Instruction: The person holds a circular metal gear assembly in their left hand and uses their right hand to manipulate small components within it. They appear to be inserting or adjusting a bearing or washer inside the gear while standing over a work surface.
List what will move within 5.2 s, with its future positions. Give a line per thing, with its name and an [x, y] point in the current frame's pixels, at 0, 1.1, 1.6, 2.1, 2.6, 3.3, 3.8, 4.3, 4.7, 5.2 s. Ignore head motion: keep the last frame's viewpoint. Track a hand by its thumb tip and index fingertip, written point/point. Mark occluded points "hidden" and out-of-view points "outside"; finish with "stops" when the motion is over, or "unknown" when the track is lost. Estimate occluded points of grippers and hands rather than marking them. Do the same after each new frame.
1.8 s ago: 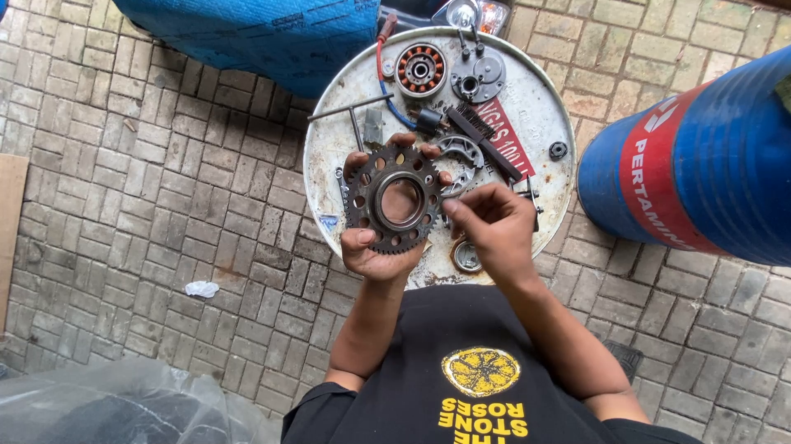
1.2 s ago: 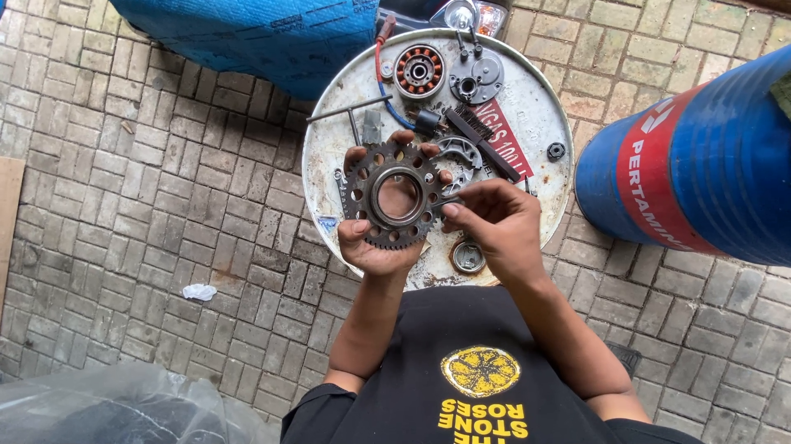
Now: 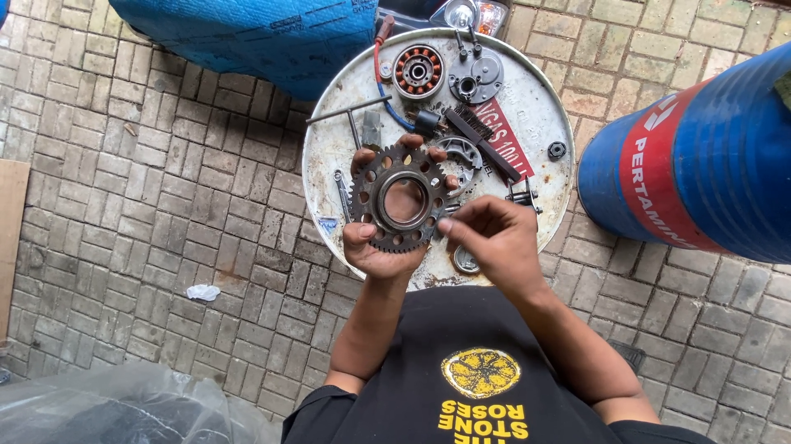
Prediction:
small piece of sandpaper: [441, 216] [444, 221] [444, 216] [442, 217] hidden hidden [456, 200] [452, 211] [445, 211] [442, 201]
left hand: [373, 231]/[366, 155] [379, 228]/[375, 152] [378, 235]/[376, 156] [376, 231]/[377, 155] [382, 233]/[352, 171] [366, 224]/[351, 165] [370, 214]/[372, 148] [376, 216]/[375, 152] [380, 219]/[372, 152] [389, 231]/[364, 167]
right hand: [439, 224]/[445, 221] [439, 232]/[449, 228] [441, 221]/[450, 217] [440, 231]/[437, 215] [415, 255]/[421, 195] [425, 224]/[423, 206] [460, 197]/[469, 200] [450, 216]/[456, 209] [450, 216]/[473, 211] [445, 210]/[445, 199]

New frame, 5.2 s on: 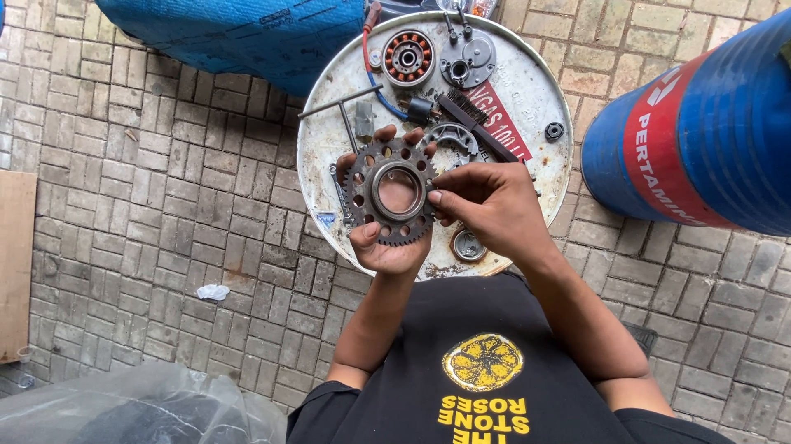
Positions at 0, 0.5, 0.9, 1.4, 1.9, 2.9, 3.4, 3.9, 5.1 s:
left hand: [376, 222]/[348, 158] [374, 210]/[347, 156] [371, 210]/[346, 155] [370, 210]/[346, 154] [368, 205]/[346, 151] [364, 212]/[342, 152] [369, 213]/[347, 153] [370, 213]/[349, 152] [366, 205]/[348, 142]
right hand: [435, 197]/[434, 186] [434, 187]/[428, 185] [430, 193]/[424, 191] [430, 191]/[425, 187] [424, 207]/[422, 200] [434, 206]/[426, 208] [431, 212]/[422, 216] [433, 205]/[425, 211] [426, 200]/[420, 203]

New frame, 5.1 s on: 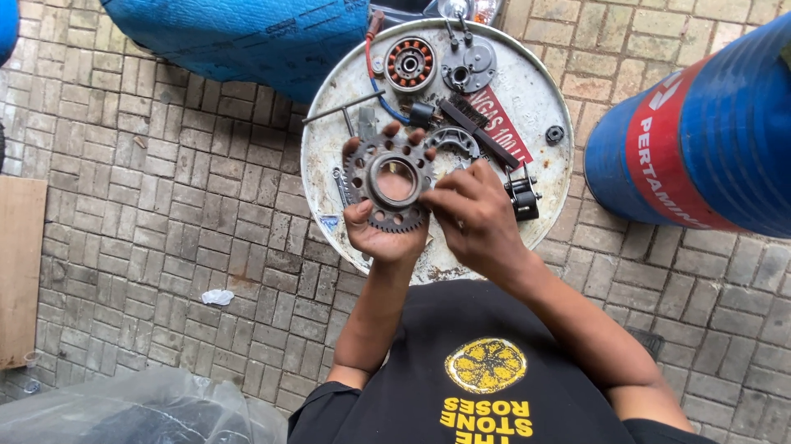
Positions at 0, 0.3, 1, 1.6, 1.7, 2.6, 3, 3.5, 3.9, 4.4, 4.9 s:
left hand: [368, 204]/[350, 144] [363, 198]/[359, 138] [363, 204]/[347, 142] [368, 203]/[352, 142] [371, 205]/[354, 143] [374, 206]/[356, 142] [378, 207]/[357, 145] [373, 206]/[360, 141] [384, 209]/[373, 142] [381, 207]/[362, 143] [373, 205]/[359, 142]
right hand: [427, 199]/[421, 203] [442, 178]/[439, 181] [443, 193]/[435, 180] [441, 199]/[440, 181] [439, 191]/[434, 181] [444, 197]/[429, 190] [439, 204]/[426, 199] [444, 207]/[433, 207] [444, 196]/[441, 187] [443, 193]/[439, 177] [438, 204]/[428, 209]

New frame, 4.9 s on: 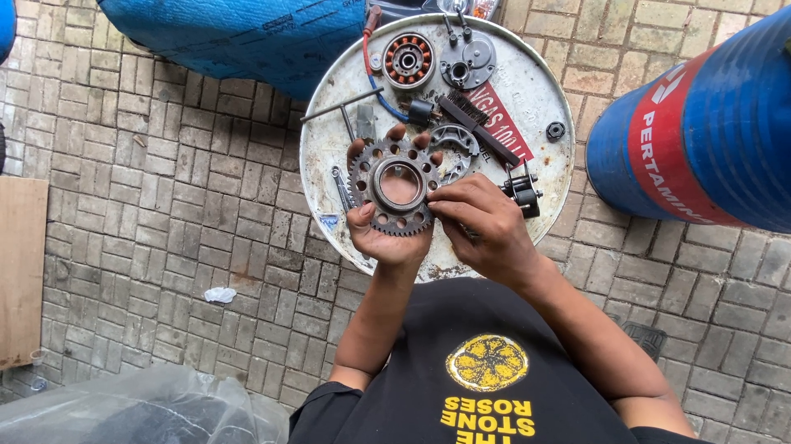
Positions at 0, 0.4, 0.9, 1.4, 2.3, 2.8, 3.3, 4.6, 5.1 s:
large metal gear with holes: [397, 185] [397, 189] [399, 187] [397, 185] [400, 188] [398, 184] [404, 189] [409, 217] [434, 222]
left hand: [371, 207]/[356, 144] [370, 212]/[354, 145] [371, 209]/[356, 145] [369, 205]/[354, 143] [372, 208]/[361, 144] [371, 201]/[360, 141] [377, 205]/[367, 143] [371, 225]/[378, 168] [395, 230]/[403, 174]
right hand: [436, 207]/[427, 211] [432, 211]/[422, 215] [434, 206]/[428, 220] [435, 199]/[427, 214] [441, 196]/[431, 205] [439, 201]/[432, 215] [446, 200]/[438, 211] [449, 241]/[448, 220] [469, 242]/[464, 230]

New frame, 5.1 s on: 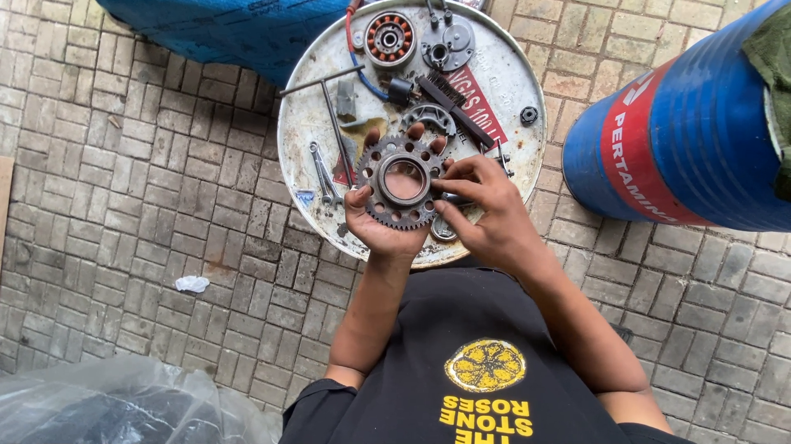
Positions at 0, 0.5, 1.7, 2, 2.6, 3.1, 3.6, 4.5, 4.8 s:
large metal gear with holes: [403, 181] [420, 187] [373, 173] [335, 171] [349, 171] [311, 160] [302, 157] [299, 147] [296, 138]
small piece of sandpaper: hidden hidden [417, 171] [385, 165] [388, 179] [351, 184] [343, 178] [338, 183] [344, 175]
left hand: [364, 187]/[373, 132] [377, 187]/[400, 124] [329, 170]/[359, 120] [293, 171]/[317, 115] [318, 147]/[357, 122] [268, 151]/[301, 107] [259, 147]/[295, 101] [253, 138]/[296, 89] [252, 126]/[291, 79]
right hand: [436, 200]/[431, 189] [448, 200]/[448, 168] [418, 164]/[429, 158] [385, 170]/[393, 163] [388, 183]/[391, 176] [347, 186]/[356, 188] [339, 180]/[352, 192] [332, 186]/[349, 195] [338, 179]/[351, 175]

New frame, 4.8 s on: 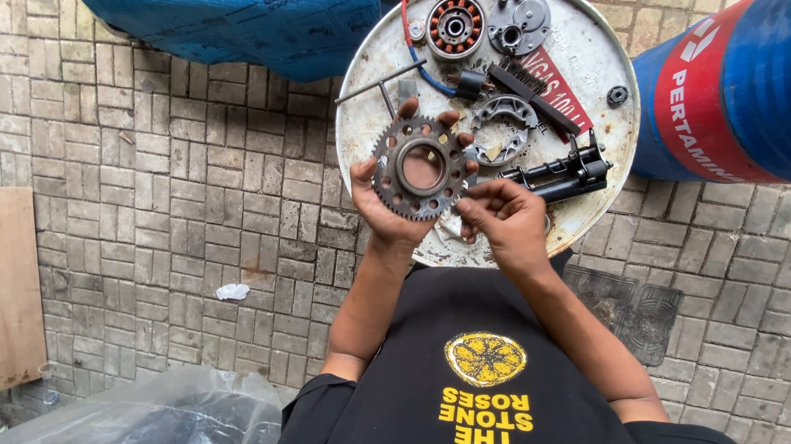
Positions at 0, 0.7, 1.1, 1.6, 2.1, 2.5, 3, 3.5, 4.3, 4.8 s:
large metal gear with holes: [420, 168] [440, 133] [438, 135] [435, 137] [435, 138] [435, 145] [436, 150] [463, 163] [523, 174] [533, 168]
small piece of sandpaper: [462, 197] [470, 162] [476, 156] [474, 155] [476, 157] [469, 175] [475, 153] [504, 165] [565, 172] [584, 146]
left hand: [370, 160]/[411, 100] [404, 110]/[436, 76] [397, 114]/[437, 76] [393, 116]/[434, 76] [394, 115]/[438, 77] [390, 124]/[439, 76] [383, 135]/[427, 79] [413, 147]/[461, 91] [471, 163]/[519, 107] [480, 160]/[530, 98]
right hand: [458, 203]/[467, 195] [471, 174]/[474, 168] [479, 163]/[481, 153] [478, 161]/[479, 153] [478, 160]/[480, 152] [462, 183]/[467, 175] [472, 159]/[483, 154] [499, 171]/[505, 179] [559, 181]/[566, 188] [584, 152]/[575, 169]

